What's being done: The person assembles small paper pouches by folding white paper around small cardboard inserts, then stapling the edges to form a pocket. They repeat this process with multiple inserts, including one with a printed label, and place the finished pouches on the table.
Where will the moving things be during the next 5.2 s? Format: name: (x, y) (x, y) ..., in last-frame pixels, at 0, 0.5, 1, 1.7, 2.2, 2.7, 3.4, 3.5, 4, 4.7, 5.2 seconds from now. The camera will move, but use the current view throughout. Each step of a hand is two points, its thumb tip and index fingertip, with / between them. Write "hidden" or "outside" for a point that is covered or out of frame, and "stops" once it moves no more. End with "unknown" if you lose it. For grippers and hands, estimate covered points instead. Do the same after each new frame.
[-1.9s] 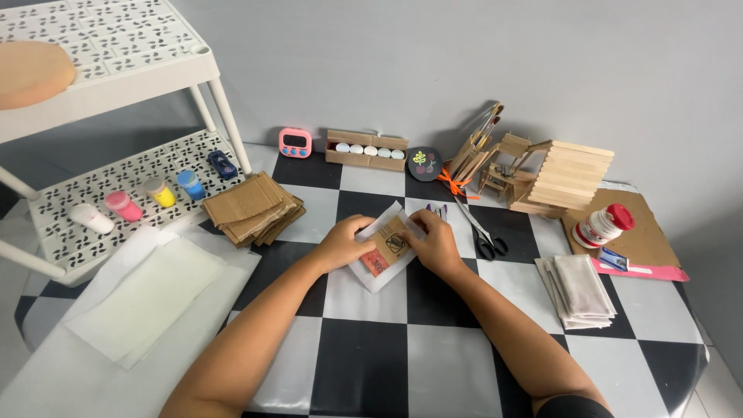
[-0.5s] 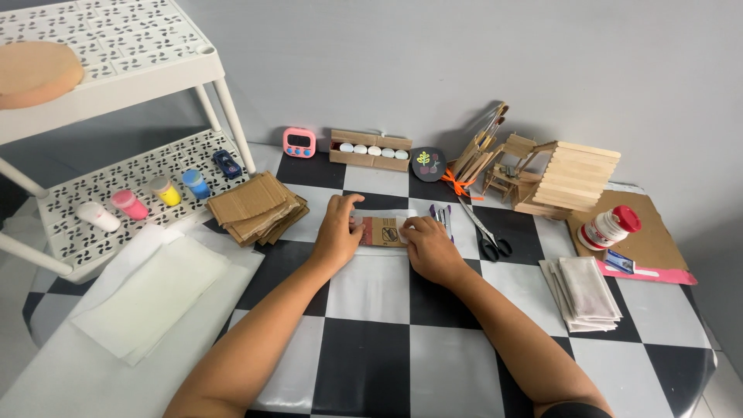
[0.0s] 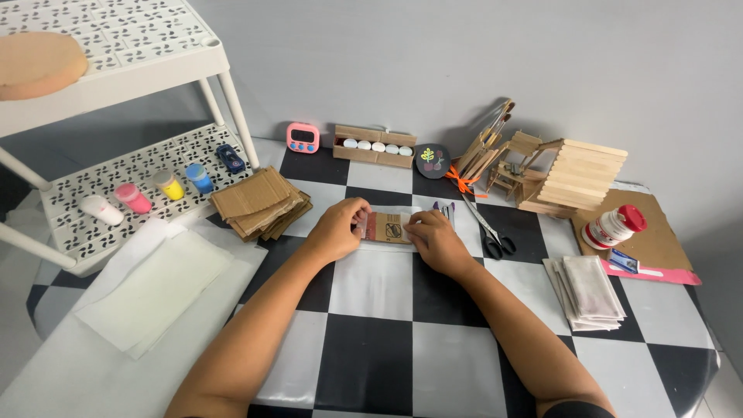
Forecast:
left hand: (361, 230)/(369, 213) (358, 232)/(360, 229) (371, 240)/(373, 225) (369, 249)/(372, 234) (369, 244)/(371, 241) (371, 231)/(371, 227) (369, 233)/(374, 218) (368, 233)/(379, 204) (362, 231)/(382, 200) (373, 245)/(369, 229) (362, 245)/(362, 233)
right hand: (412, 235)/(406, 232) (410, 246)/(407, 240) (402, 248)/(396, 234) (399, 251)/(397, 241) (396, 248)/(397, 243) (399, 235)/(400, 236) (399, 235)/(396, 226) (399, 235)/(391, 232) (401, 237)/(394, 239) (402, 243)/(390, 242) (399, 237)/(385, 227)

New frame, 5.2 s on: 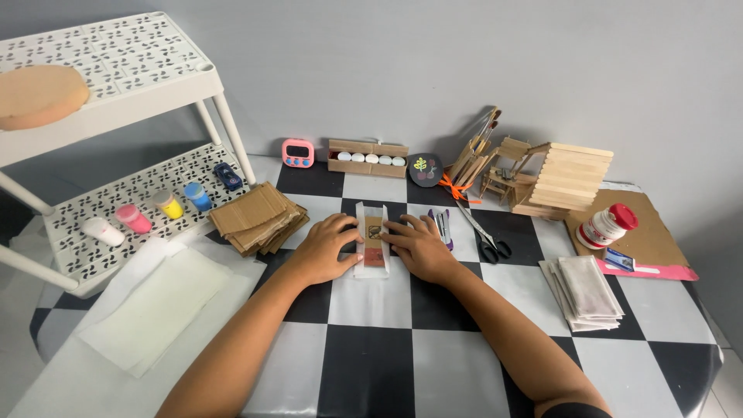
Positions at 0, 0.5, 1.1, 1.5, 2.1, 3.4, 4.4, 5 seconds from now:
left hand: (359, 256)/(359, 244) (361, 259)/(360, 242) (362, 266)/(360, 243) (362, 266)/(359, 247) (362, 268)/(364, 261) (367, 283)/(366, 266) (363, 261)/(368, 256) (365, 260)/(370, 244)
right hand: (395, 247)/(381, 238) (387, 248)/(378, 233) (384, 260)/(388, 243) (388, 267)/(386, 249) (385, 267)/(390, 267) (386, 269)/(387, 264) (390, 262)/(387, 261) (390, 261)/(382, 246)

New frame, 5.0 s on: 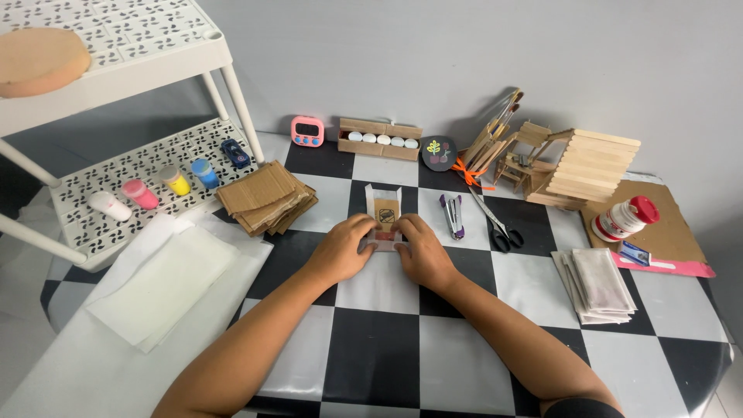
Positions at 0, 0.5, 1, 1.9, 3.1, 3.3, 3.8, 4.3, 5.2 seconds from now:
left hand: (374, 244)/(380, 229) (371, 245)/(368, 235) (373, 246)/(373, 233) (375, 245)/(377, 241) (375, 255)/(377, 247) (374, 249)/(377, 245) (376, 245)/(376, 242) (375, 246)/(373, 235) (375, 244)/(364, 220)
right hand: (399, 246)/(392, 231) (398, 247)/(402, 233) (396, 245)/(397, 237) (394, 246)/(397, 240) (395, 254)/(398, 251) (394, 250)/(394, 249) (395, 247)/(395, 246) (393, 248)/(394, 245) (389, 247)/(403, 226)

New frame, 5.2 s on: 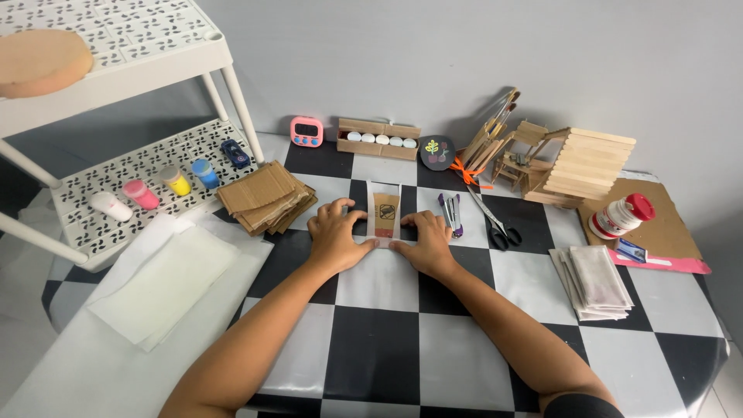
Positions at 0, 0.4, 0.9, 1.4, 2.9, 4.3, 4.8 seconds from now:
white paper pouch with printed cardboard insert: (384, 215) (374, 213) (366, 211) (357, 201) (359, 210) (362, 215) (366, 215)
purple stapler: (450, 214) (450, 214) (450, 214) (431, 211) (393, 243) (421, 229) (421, 229)
left hand: (376, 243)/(364, 219) (385, 246)/(373, 232) (379, 241)/(373, 230) (377, 228)/(368, 222) (383, 226)/(374, 213) (385, 251)/(386, 246) (380, 251)/(382, 248)
right hand: (390, 245)/(403, 225) (396, 230)/(398, 214) (412, 212)/(408, 208) (427, 222)/(444, 216) (383, 253)/(390, 240) (390, 251)/(383, 244) (390, 251)/(385, 239)

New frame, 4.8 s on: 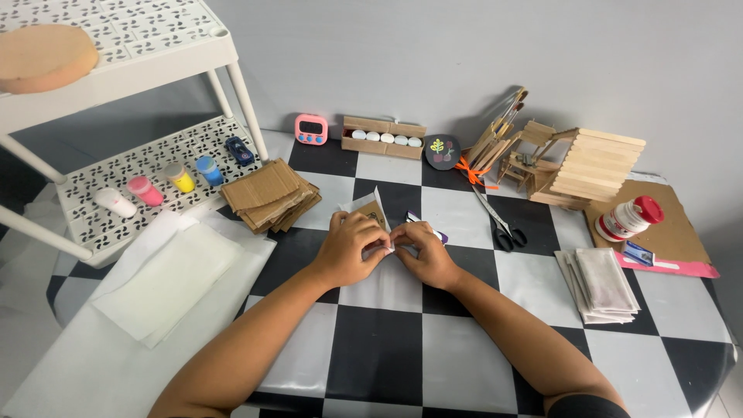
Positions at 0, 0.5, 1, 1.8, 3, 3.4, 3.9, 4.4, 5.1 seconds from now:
white paper pouch with printed cardboard insert: (370, 214) (369, 215) (366, 214) (369, 250) (373, 258) stops
left hand: (384, 250)/(386, 247) (388, 245)/(380, 248) (391, 245)/(378, 247) (363, 237)/(370, 233) (366, 241)/(380, 251) (366, 240)/(381, 252) (368, 242)/(377, 259) (362, 239)/(375, 256) (366, 243)/(375, 252)
right hand: (394, 249)/(389, 238) (396, 248)/(392, 243) (392, 251)/(392, 247) (393, 258)/(390, 255) (393, 257)/(392, 259) (400, 261)/(396, 257) (392, 257)/(393, 254) stops

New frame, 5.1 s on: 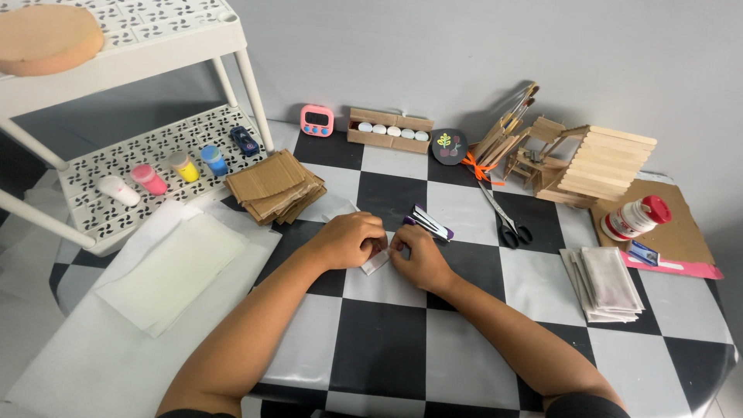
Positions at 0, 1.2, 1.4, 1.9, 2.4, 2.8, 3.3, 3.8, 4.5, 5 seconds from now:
purple stapler: (430, 223) (430, 223) (430, 223) (430, 223) (430, 223) (430, 223) (423, 220) (408, 226) (395, 240) (397, 238)
left hand: (370, 239)/(380, 247) (382, 255)/(386, 244) (382, 255)/(386, 234) (381, 255)/(375, 243) (380, 257)/(374, 244) (378, 247)/(376, 235) (374, 241)/(374, 235) (372, 234)/(374, 228) (379, 243)/(381, 237) (370, 231)/(372, 227)
right hand: (391, 251)/(393, 252) (389, 253)/(393, 247) (389, 253)/(392, 249) (390, 252)/(391, 249) (386, 252)/(389, 251) (392, 244)/(393, 245) (414, 218)/(435, 202) (400, 235)/(405, 220) (391, 250)/(394, 232) (396, 245)/(399, 232)

